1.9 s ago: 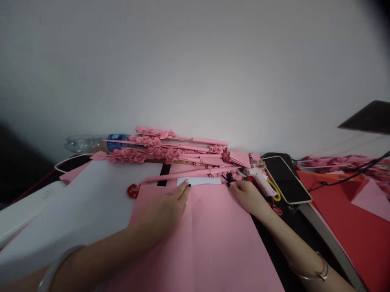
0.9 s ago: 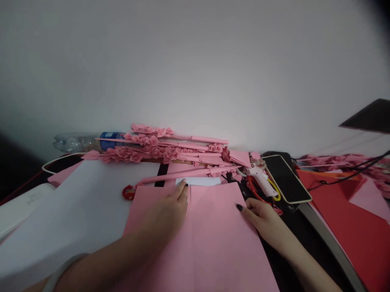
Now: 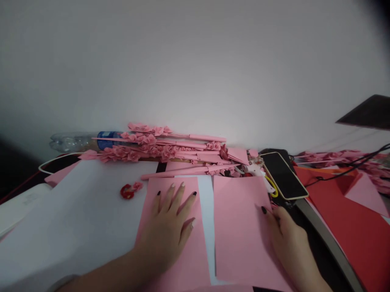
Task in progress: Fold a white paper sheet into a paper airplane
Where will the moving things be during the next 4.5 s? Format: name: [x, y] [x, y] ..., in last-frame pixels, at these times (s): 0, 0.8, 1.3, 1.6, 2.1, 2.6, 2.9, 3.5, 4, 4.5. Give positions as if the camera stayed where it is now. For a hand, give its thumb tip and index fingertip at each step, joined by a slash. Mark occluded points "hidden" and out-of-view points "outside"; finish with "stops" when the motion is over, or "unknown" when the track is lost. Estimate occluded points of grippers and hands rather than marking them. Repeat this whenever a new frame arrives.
pink paper sheets: [243, 229] [187, 238] [189, 237] [194, 237] [198, 232] [199, 229] [201, 232] [206, 222] [203, 190] [205, 189]
white paper sheets: [207, 223] [207, 223] [207, 223] [200, 179] hidden hidden hidden [189, 161] [203, 152] [201, 158]
left hand: [188, 218]/[196, 195] [150, 200]/[143, 175] [166, 202]/[162, 181] [170, 207]/[165, 209] [178, 205]/[173, 203] [179, 214]/[177, 179] [179, 216]/[173, 180] [194, 207]/[198, 199] [193, 191]/[193, 190] [187, 180]/[183, 193]
right hand: [267, 211]/[272, 222] [213, 209]/[216, 215] [216, 216]/[219, 215] [220, 219]/[224, 221] [226, 214]/[227, 216] [233, 201]/[230, 189] [228, 202]/[220, 196] [233, 195]/[224, 182] [228, 183]/[220, 170] [226, 188]/[216, 184]

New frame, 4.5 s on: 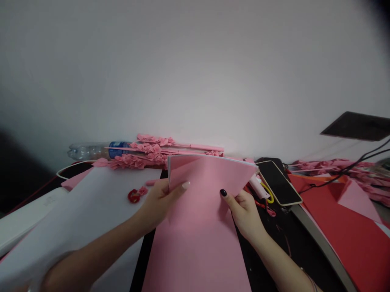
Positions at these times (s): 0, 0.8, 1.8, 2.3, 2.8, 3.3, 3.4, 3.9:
pink paper sheets: [204, 191] [201, 215] [174, 225] [185, 225] stops
white paper sheets: [201, 164] [198, 173] [197, 184] [191, 183] [187, 188] stops
left hand: [189, 181]/[185, 194] [194, 198]/[197, 187] [175, 205]/[185, 199] [186, 198]/[200, 195] [180, 204]/[194, 203] [181, 205]/[192, 207] [180, 205]/[191, 207] [177, 207]/[192, 206]
right hand: [223, 190]/[214, 188] [244, 186]/[247, 169] [221, 195]/[213, 192] [199, 194]/[197, 166] [195, 196]/[195, 181] [196, 196]/[196, 181] [196, 196]/[195, 182] [196, 195]/[195, 187]

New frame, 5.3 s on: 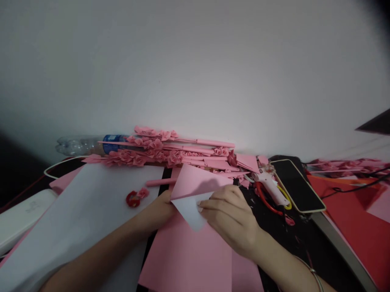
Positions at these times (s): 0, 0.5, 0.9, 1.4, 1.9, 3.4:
pink paper sheets: [189, 251] [195, 254] [192, 242] [193, 241] [192, 238] hidden
white paper sheets: [192, 211] [192, 214] [201, 187] [210, 180] [214, 176] [227, 254]
right hand: [208, 213]/[200, 215] [205, 221]/[193, 219] [222, 188]/[229, 199] [223, 186]/[228, 195] [233, 177]/[229, 180] [235, 203]/[243, 210]

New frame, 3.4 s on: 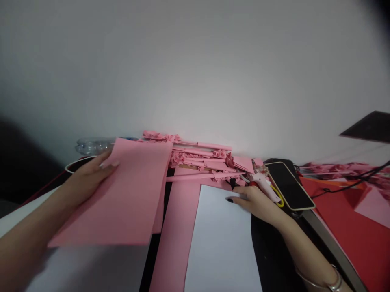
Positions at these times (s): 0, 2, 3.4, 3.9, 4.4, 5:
small pink paper square: [86, 173] [86, 173] [81, 167] [98, 177] [135, 182] [128, 123]

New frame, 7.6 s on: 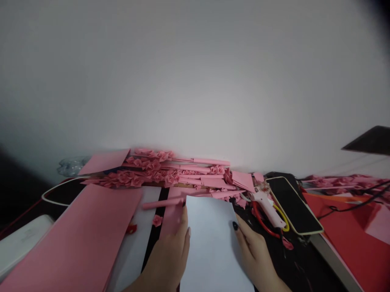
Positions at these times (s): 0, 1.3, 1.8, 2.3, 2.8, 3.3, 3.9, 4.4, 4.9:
white paper sheets: [212, 245] [211, 276] [206, 277] [201, 284] [201, 286] [201, 288] [200, 290] outside outside
right hand: [235, 229]/[225, 212] [226, 252]/[207, 235] [222, 261]/[201, 246] [210, 277]/[193, 264] [205, 281]/[189, 268] [204, 283]/[189, 270] [203, 285]/[188, 272] [202, 285]/[188, 272] [210, 280]/[193, 266]

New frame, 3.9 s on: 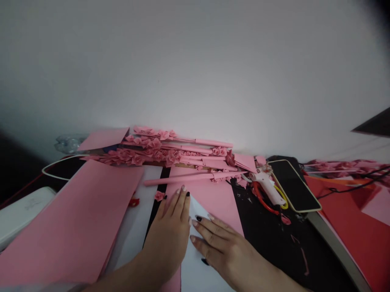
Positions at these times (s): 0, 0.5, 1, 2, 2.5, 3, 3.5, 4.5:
white paper sheets: [201, 255] [201, 257] [207, 261] [215, 244] [212, 242] [221, 239] [221, 237] [219, 245]
left hand: [180, 219]/[189, 197] [180, 219]/[188, 198] [188, 215]/[192, 194] [196, 199]/[197, 212] [194, 195]/[201, 198] [192, 195]/[205, 194] [193, 195]/[207, 201] [195, 202]/[192, 184]
right hand: [205, 251]/[191, 239] [204, 250]/[191, 240] [212, 246]/[195, 234] [230, 206]/[231, 212] [236, 203]/[247, 215] [241, 195]/[247, 208] [241, 195]/[246, 208] [239, 202]/[234, 183]

